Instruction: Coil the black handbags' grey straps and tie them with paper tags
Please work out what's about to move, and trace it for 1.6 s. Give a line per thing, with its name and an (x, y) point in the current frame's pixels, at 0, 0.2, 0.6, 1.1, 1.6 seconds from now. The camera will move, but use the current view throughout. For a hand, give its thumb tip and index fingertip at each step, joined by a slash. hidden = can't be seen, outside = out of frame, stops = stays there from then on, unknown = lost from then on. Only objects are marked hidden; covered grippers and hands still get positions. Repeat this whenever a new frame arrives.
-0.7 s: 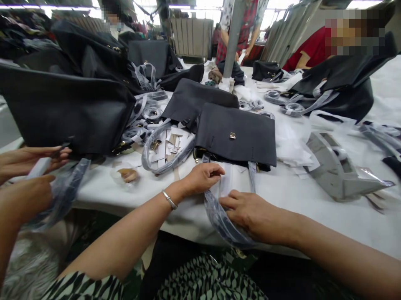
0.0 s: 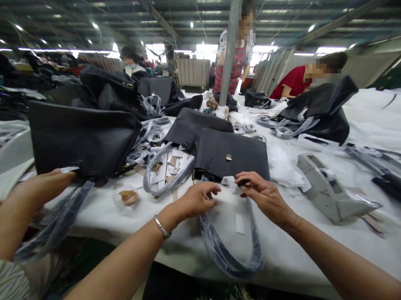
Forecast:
white protective clasp sleeve: (229, 184) (238, 176) (235, 165) (228, 168) (228, 170)
left hand: (217, 202)/(220, 191) (238, 183)/(233, 161) (241, 158)/(237, 169) (229, 175)/(226, 164) (232, 175)/(232, 167)
right hand: (242, 186)/(236, 185) (241, 165)/(237, 167) (241, 139)/(249, 149) (231, 142)/(235, 147) (231, 155)/(231, 153)

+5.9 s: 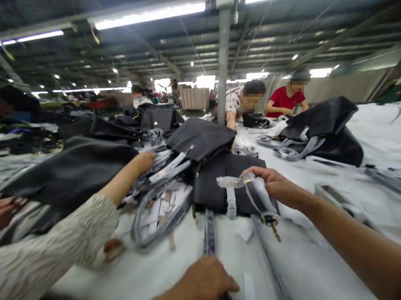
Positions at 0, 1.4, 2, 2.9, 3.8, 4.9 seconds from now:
plastic-wrapped grey shoulder strap: (256, 196) (248, 247) (247, 247) (248, 234) (254, 273) (251, 285)
right hand: (251, 187)/(241, 178) (255, 276)/(250, 242) (266, 256)/(253, 247) (263, 242)/(248, 239) (266, 295)/(257, 286) outside

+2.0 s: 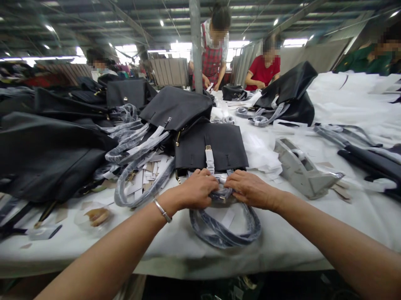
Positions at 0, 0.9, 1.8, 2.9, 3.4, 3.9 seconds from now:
plastic-wrapped grey shoulder strap: (221, 190) (221, 181) (224, 204) (222, 212) hidden hidden
left hand: (212, 200)/(215, 196) (208, 187)/(215, 192) (218, 208)/(224, 210) (194, 214)/(189, 216) (189, 187)/(197, 194) (195, 210)/(193, 201)
right hand: (234, 193)/(225, 190) (232, 185)/(221, 185) (233, 215)/(227, 212) (230, 253)/(228, 247) unknown

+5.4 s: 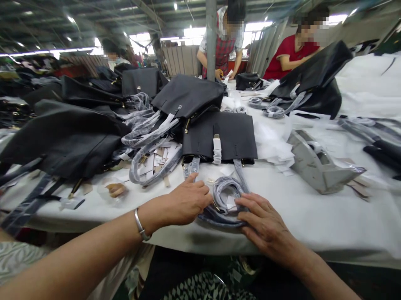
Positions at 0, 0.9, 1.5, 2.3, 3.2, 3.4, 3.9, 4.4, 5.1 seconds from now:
plastic-wrapped grey shoulder strap: (228, 195) (229, 194) (227, 201) (228, 203) (232, 203) (231, 203) (227, 204) (228, 202) (226, 190)
brown and white paper strip: hidden hidden hidden hidden hidden hidden (168, 172) (265, 189) (271, 227)
left hand: (202, 205)/(206, 208) (227, 230)/(234, 209) (234, 231)/(234, 214) (225, 225)/(231, 221) (218, 227)/(220, 219) (217, 228)/(219, 223) (220, 226)/(220, 220) (224, 226)/(225, 218) (220, 208)/(225, 203)
right hand: (245, 223)/(238, 223) (248, 223)/(240, 220) (246, 226)/(238, 222) (242, 227)/(234, 216) (194, 178)/(190, 178) (170, 177)/(177, 179) (167, 176)/(171, 174) (282, 212)/(293, 218) (255, 198)/(260, 201)

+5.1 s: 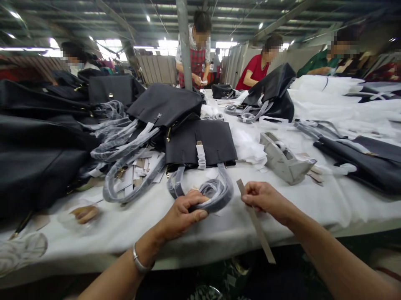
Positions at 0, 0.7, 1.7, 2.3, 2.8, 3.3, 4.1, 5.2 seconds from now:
plastic-wrapped grey shoulder strap: (213, 193) (211, 199) (217, 204) (214, 201) (215, 201) (215, 201) (217, 201) (208, 199)
brown and white paper strip: (256, 222) (237, 252) (226, 252) (224, 222) (219, 203) (217, 217) (221, 218) (202, 205)
left hand: (208, 212)/(213, 207) (208, 221)/(213, 199) (215, 229)/(220, 218) (220, 229)/(215, 224) (220, 223)/(220, 224) (220, 222)/(219, 217) (219, 225)/(220, 214) (211, 209)/(209, 206)
right hand: (240, 197)/(244, 199) (214, 216)/(219, 217) (219, 233)/(226, 247) (221, 211)/(217, 216) (228, 225)/(218, 214) (222, 225)/(215, 217) (230, 222)/(216, 215) (221, 209)/(214, 200)

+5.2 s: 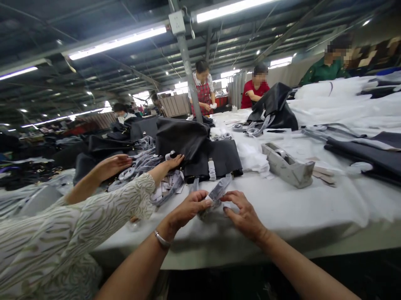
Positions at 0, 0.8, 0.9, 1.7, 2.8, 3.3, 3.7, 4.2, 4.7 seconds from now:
plastic-wrapped grey shoulder strap: (214, 198) (217, 199) (218, 199) (229, 210) stops
brown and white paper strip: (209, 201) (213, 198) (214, 201) (233, 223) (232, 223) (234, 223) (232, 219) stops
left hand: (214, 202)/(216, 203) (215, 200)/(221, 199) (217, 201)/(222, 201) (232, 226)/(235, 217) (233, 226)/(234, 220) (232, 226)/(231, 223) (231, 222)/(233, 223) stops
right hand: (226, 208)/(220, 200) (218, 212)/(216, 201) (220, 212)/(220, 208) (232, 227)/(232, 240) (243, 229)/(232, 222) (237, 223)/(233, 220) (298, 185)/(295, 183) (289, 156)/(295, 161) unknown

